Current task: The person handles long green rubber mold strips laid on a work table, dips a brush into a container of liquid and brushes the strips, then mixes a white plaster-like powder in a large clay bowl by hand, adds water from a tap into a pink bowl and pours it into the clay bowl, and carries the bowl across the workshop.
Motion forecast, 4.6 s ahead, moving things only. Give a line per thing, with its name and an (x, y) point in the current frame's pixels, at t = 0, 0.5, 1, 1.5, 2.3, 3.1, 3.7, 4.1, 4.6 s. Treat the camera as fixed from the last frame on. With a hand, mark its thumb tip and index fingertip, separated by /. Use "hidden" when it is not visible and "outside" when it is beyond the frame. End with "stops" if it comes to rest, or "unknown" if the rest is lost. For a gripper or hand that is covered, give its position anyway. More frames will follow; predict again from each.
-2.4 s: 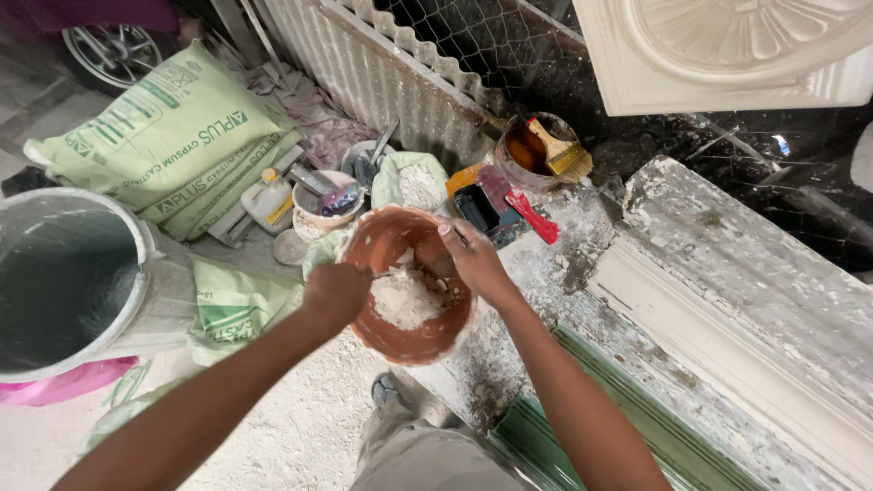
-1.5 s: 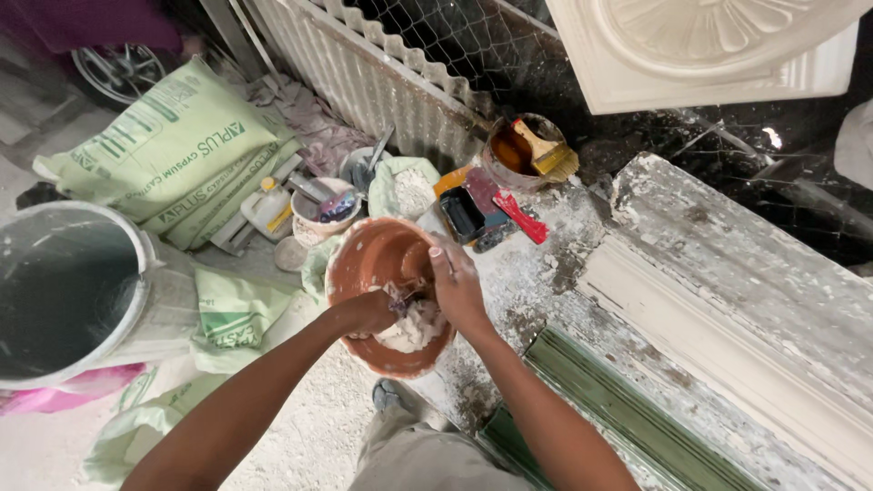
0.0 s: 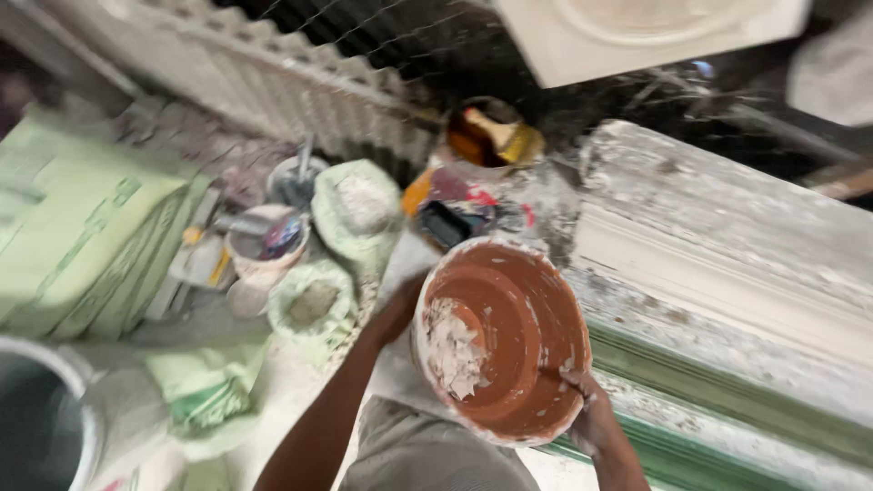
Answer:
terracotta-colored bowl: (502, 341) (311, 361) (263, 293) (303, 260) (415, 303) (469, 346) (459, 342) (459, 336) (448, 329)
wide wooden paintbrush: (502, 135) (502, 135) (502, 135) (502, 135) (502, 135) (502, 135) (488, 108) (506, 107) (427, 113)
left hand: (431, 278)/(446, 270) (215, 415)/(262, 385) (206, 335)/(185, 316) (322, 291)/(250, 251) (305, 287)/(344, 278) (450, 150)/(441, 134) (492, 123)/(483, 115) (491, 138)/(496, 121) (404, 117)/(400, 103)
right hand: (567, 369)/(558, 372) (396, 266)/(374, 282) (335, 261)/(307, 260) (347, 260)/(326, 260) (481, 307)/(475, 286) (533, 353)/(531, 328) (521, 354)/(528, 331) (524, 344)/(524, 322) (517, 335)/(506, 341)

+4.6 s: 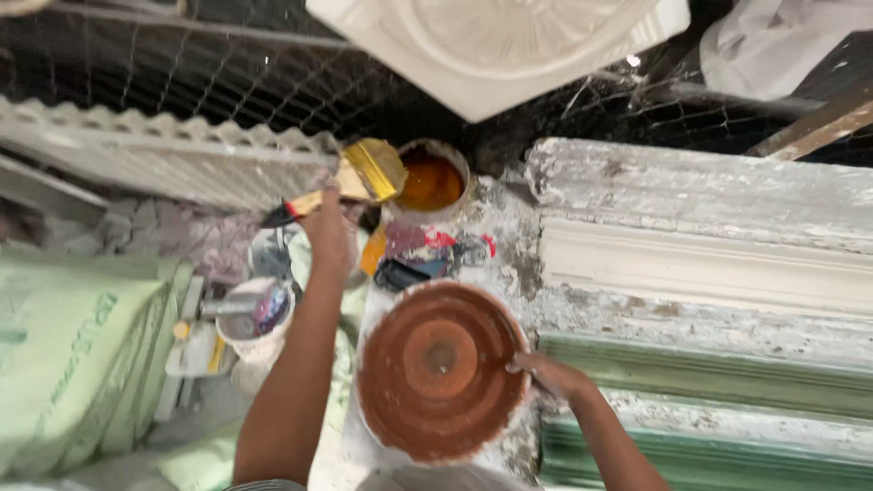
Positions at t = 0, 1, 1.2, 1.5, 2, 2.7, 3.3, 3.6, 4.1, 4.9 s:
terracotta-colored bowl: (442, 371) (398, 365) (392, 365) (399, 392) (386, 400) (387, 397) (376, 388) (373, 386) (374, 386) (401, 404)
wide wooden paintbrush: (348, 181) (378, 393) (410, 403) (387, 376) (401, 385) (403, 388) (396, 394) (428, 404) (408, 397) (390, 347)
left hand: (337, 183)/(333, 169) (385, 377)/(380, 372) (430, 386)/(418, 374) (386, 366)/(385, 340) (409, 349)/(405, 343) (409, 363)/(420, 350) (387, 373)/(391, 356) (412, 398)/(413, 390) (415, 402)/(412, 378) (406, 363)/(402, 368)
right hand: (512, 362)/(504, 370) (467, 404)/(465, 348) (456, 399)/(457, 345) (433, 349)/(426, 307) (398, 350)/(384, 323) (381, 343)/(367, 318) (362, 322)/(351, 304) (355, 315)/(347, 300) (363, 315)/(355, 297) (416, 342)/(395, 322)

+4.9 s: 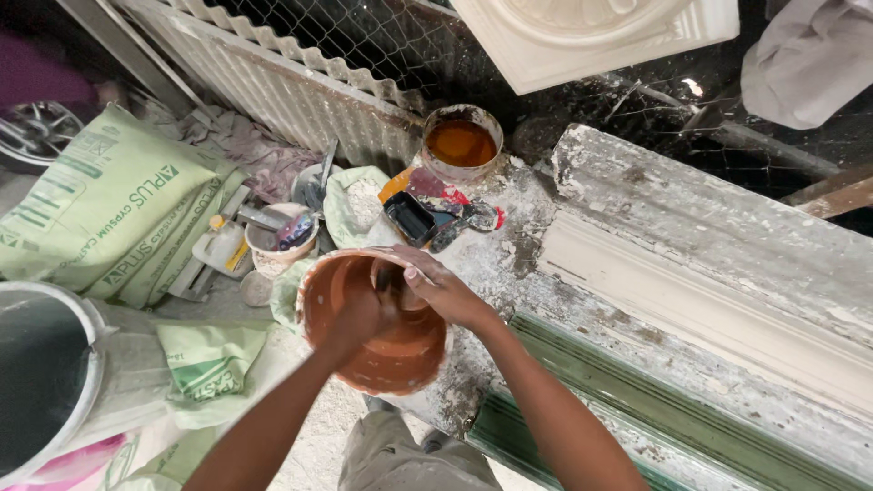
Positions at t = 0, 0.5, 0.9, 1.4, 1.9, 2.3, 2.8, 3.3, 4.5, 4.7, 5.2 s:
terracotta-colored bowl: (374, 321) (370, 317) (379, 309) (416, 341) (496, 412) outside outside outside outside outside outside
wide wooden paintbrush: (386, 282) (387, 313) (372, 263) (422, 248) (488, 143) (490, 147) hidden hidden hidden hidden hidden
left hand: (395, 306)/(390, 310) (382, 299)/(393, 286) (374, 286)/(377, 282) (438, 262)/(444, 265) (499, 149)/(501, 151) (528, 212)/(515, 196) outside outside outside outside outside
right hand: (406, 270)/(396, 252) (395, 262)/(386, 245) (431, 256)/(422, 246) (503, 325)/(492, 319) (547, 465)/(544, 450) outside outside outside outside outside outside

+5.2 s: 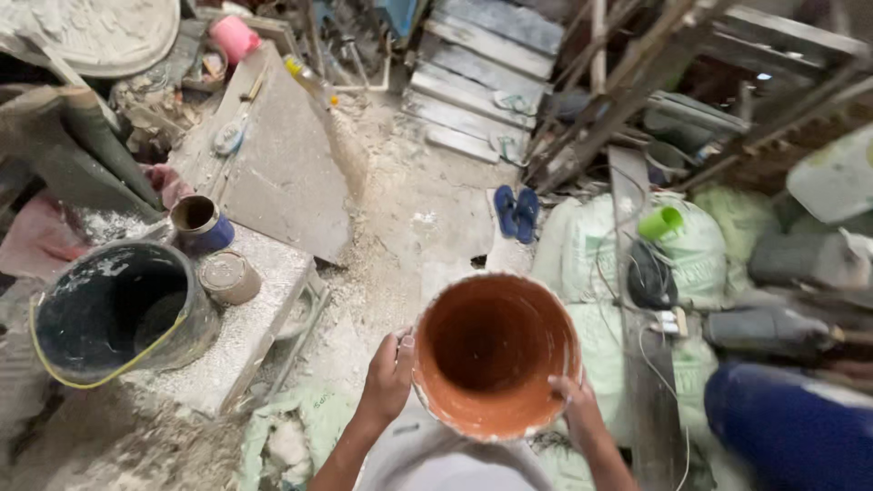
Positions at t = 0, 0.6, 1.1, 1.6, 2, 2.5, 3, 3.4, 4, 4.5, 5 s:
terracotta-colored bowl: (496, 356) (469, 111) outside outside (442, 25) (429, 48) (382, 182) (388, 213) (385, 169) stops
pink plastic water dipper: (233, 38) (233, 38) (233, 38) (233, 38) (233, 38) (233, 38) (233, 38) (233, 38) (233, 38) (211, 65) (349, 137)
left hand: (406, 340)/(409, 330) (412, 92)/(404, 105) outside/(387, 2) (424, 3)/(423, 14) (479, 42)/(478, 62) (465, 38)/(458, 71) (405, 170)/(403, 175) (391, 188)/(391, 195) (245, 66)/(231, 53) (216, 83)/(198, 77) (364, 131)/(365, 142)
right hand: (555, 382)/(553, 366) (514, 99)/(508, 83) outside outside outside/(393, 4) (408, 13)/(394, 34) (372, 124)/(362, 140) (376, 133)/(366, 147) (352, 59)/(339, 59) (352, 75)/(341, 75) (350, 74)/(336, 70)

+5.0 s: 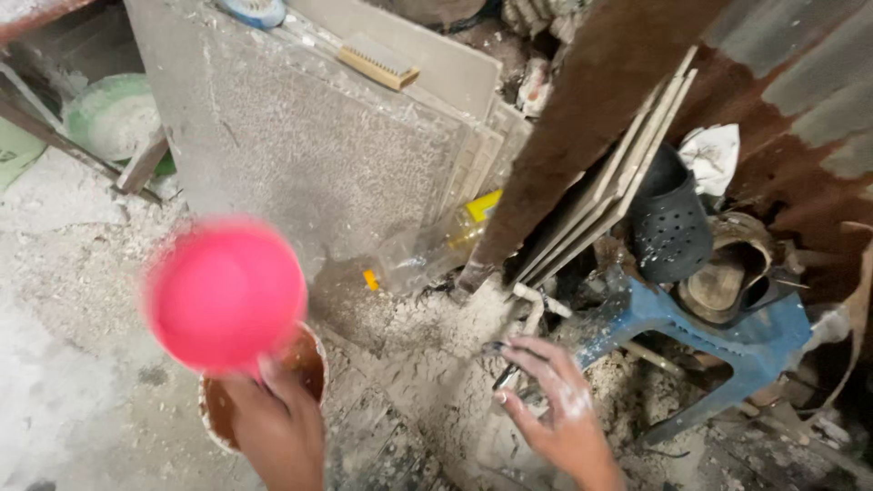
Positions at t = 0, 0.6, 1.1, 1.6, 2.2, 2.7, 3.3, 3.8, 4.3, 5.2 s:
pink plastic water dipper: (226, 296) (471, 342) (470, 343) (465, 343) (473, 348) stops
metal tap handle: (502, 355) (500, 337) (505, 338) (509, 337) stops
left hand: (283, 356)/(265, 350) (450, 380)/(441, 388) (446, 388)/(434, 394) (444, 387)/(431, 395) (448, 384)/(436, 400) (447, 386)/(438, 403) (447, 384)/(439, 393) (447, 386)/(438, 404) (446, 386)/(437, 402) (463, 392)/(450, 407)
right hand: (497, 390)/(503, 349) (499, 342)/(496, 323) (504, 344)/(499, 323) (526, 341)/(513, 314) (528, 354)/(508, 326) (529, 352)/(510, 326) (535, 348)/(515, 324) (536, 350)/(516, 328) (535, 352)/(516, 329) (529, 356)/(511, 331)

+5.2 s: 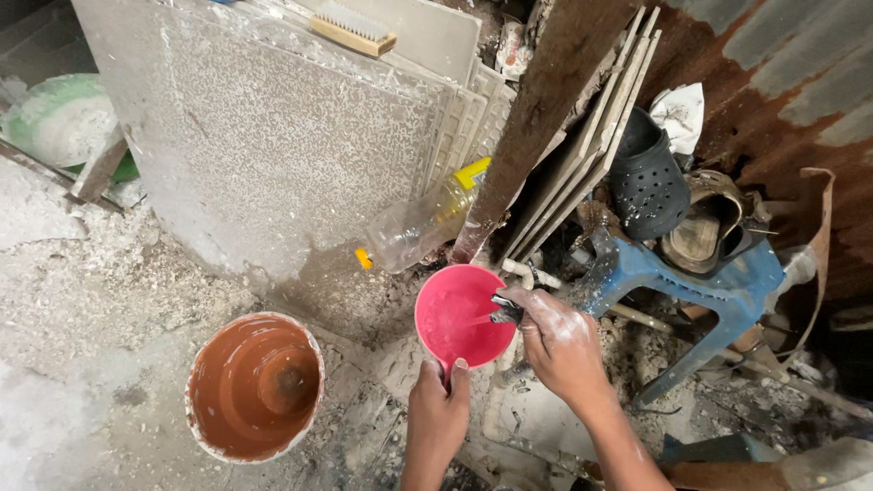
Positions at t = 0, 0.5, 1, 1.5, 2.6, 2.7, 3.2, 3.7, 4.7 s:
pink plastic water dipper: (465, 316) (461, 319) (453, 321) (442, 330) (451, 331) (450, 330) (443, 333) (440, 336) (451, 333)
left hand: (462, 363)/(449, 381) (449, 362)/(439, 382) (438, 363)/(431, 377) (431, 367)/(427, 378) (439, 364)/(436, 381) stops

